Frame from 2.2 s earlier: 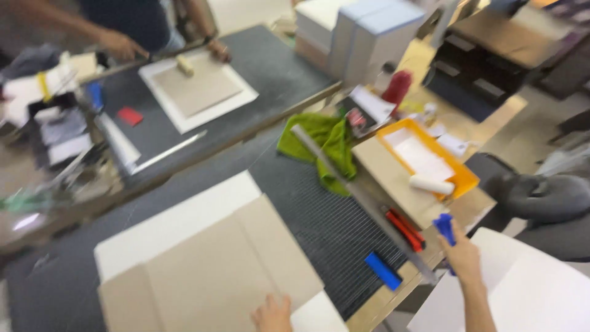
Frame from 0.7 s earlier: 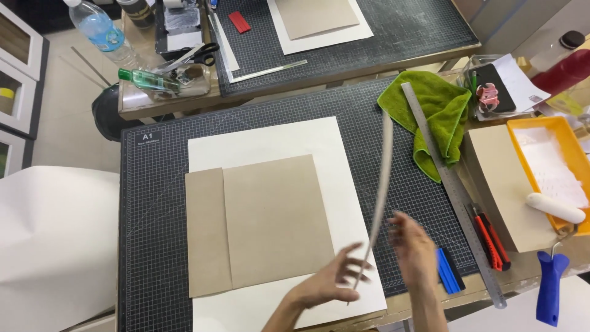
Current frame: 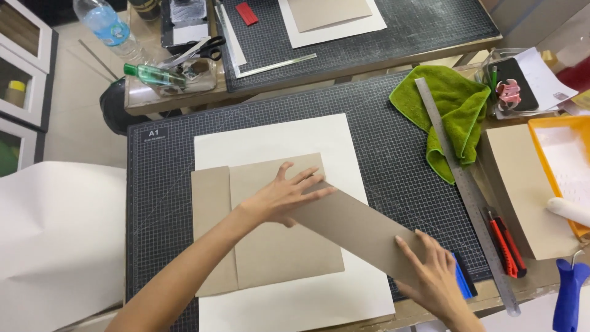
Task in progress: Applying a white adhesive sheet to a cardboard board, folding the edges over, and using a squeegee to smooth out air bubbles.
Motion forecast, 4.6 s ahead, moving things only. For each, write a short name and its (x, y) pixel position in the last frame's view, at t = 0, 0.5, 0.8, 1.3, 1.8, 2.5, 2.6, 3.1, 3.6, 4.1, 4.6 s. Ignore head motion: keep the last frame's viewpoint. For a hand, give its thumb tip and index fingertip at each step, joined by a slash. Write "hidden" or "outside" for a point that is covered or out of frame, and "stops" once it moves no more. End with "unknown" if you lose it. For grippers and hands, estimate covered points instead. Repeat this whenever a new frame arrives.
narrow cardboard strip: (360, 231) (357, 208) (354, 208) (355, 209) (351, 209) (350, 205) (349, 205) (350, 208) (349, 207) stops
left hand: (290, 225)/(332, 188) (319, 200)/(320, 164) stops
right hand: (394, 285)/(398, 241) (346, 257)/(371, 232) (341, 257)/(367, 232) (340, 257)/(366, 232) (339, 256)/(364, 233) (342, 259)/(362, 236) (343, 259)/(361, 236) (345, 260)/(354, 239) (347, 260)/(355, 239) (349, 262)/(350, 242) (348, 261)/(350, 244)

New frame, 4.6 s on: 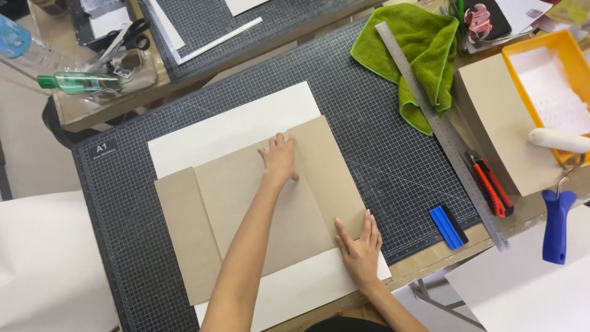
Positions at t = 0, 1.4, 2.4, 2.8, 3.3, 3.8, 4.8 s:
large square cardboard board: (261, 207) (261, 207) (261, 207) (267, 211) (223, 238) (181, 280) (232, 220)
left hand: (297, 179)/(291, 139) (300, 179)/(292, 137) (341, 175)/(317, 125) (234, 142)/(233, 141) (188, 146)/(202, 165) (111, 172)/(179, 165) (249, 140)/(248, 146)
right hand: (338, 237)/(337, 220) (341, 236)/(339, 219) (346, 244)/(330, 223) (294, 293)/(298, 277) (255, 316)/(273, 284) (316, 328)/(297, 325) (313, 253)/(289, 271)

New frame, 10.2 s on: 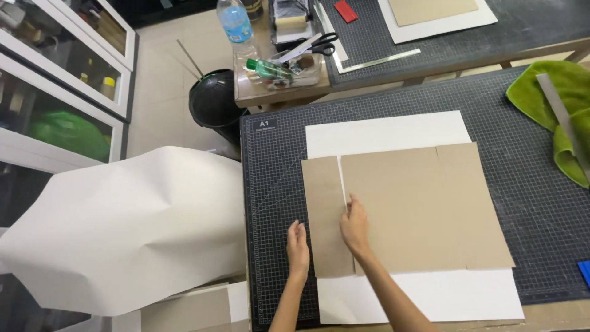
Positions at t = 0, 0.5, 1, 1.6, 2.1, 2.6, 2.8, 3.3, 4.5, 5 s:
narrow cardboard strip: (326, 216) (305, 234) (323, 269) (305, 224) (326, 211) stops
left hand: (301, 228)/(296, 221) (259, 224)/(294, 232) (305, 294)/(327, 282) (335, 255)/(294, 238) (349, 239)/(315, 222) (354, 238)/(320, 221) (354, 237)/(320, 220) (355, 237)/(320, 219) (360, 259)/(332, 233) (361, 257)/(340, 218)
right hand: (347, 213)/(352, 195) (282, 231)/(331, 198) (332, 271)/(322, 287) (349, 182)/(345, 164) (345, 173)/(343, 157) (344, 175)/(339, 160) stops

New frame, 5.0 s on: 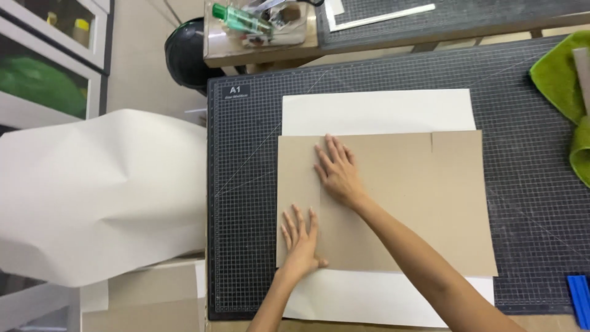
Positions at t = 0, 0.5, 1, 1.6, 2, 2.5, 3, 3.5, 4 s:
narrow cardboard strip: (463, 201) (463, 201) (463, 201) (463, 201) (463, 201) (463, 201) (463, 201) (463, 201) (476, 261)
narrow cardboard strip: (299, 201) (299, 201) (299, 201) (299, 201) (299, 201) (299, 201) (299, 201) (299, 201) (296, 280)
large square cardboard board: (378, 201) (378, 201) (378, 201) (378, 201) (378, 201) (378, 201) (378, 201) (378, 201) (382, 274)
white adhesive sheet: (378, 113) (378, 113) (378, 113) (378, 113) (378, 113) (378, 113) (378, 113) (378, 113) (372, 171)
left hand: (328, 254)/(311, 209) (343, 152)/(322, 132) (348, 152)/(335, 129) unknown
right hand: (316, 166)/(315, 146) (402, 146)/(429, 133) (413, 140)/(434, 122) (391, 135)/(438, 124) (434, 171)/(472, 165) (436, 216)/(470, 211) (462, 232)/(481, 225) outside/(392, 306) outside

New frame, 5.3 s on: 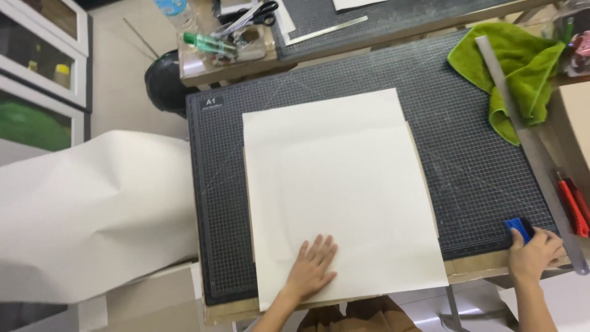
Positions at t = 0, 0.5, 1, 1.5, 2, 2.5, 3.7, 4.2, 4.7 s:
blue squeegee: (520, 231) (294, 217) (289, 252) (267, 260) (257, 270) (281, 258) (287, 205) (299, 187) (323, 177)
left hand: (336, 271)/(335, 243) (310, 293)/(318, 268) (304, 293)/(310, 272) (304, 292)/(312, 259) (309, 294)/(310, 260) (310, 297)/(317, 274) (311, 300)/(319, 268) (288, 258)/(280, 238) (300, 197)/(286, 177)
right hand: (516, 229)/(536, 227) (295, 220)/(289, 208) (296, 238)/(278, 232) (269, 246)/(248, 242) (259, 254)/(236, 252) (279, 248)/(262, 241) (298, 201)/(279, 195) (305, 191)/(294, 180) (327, 180)/(318, 167)

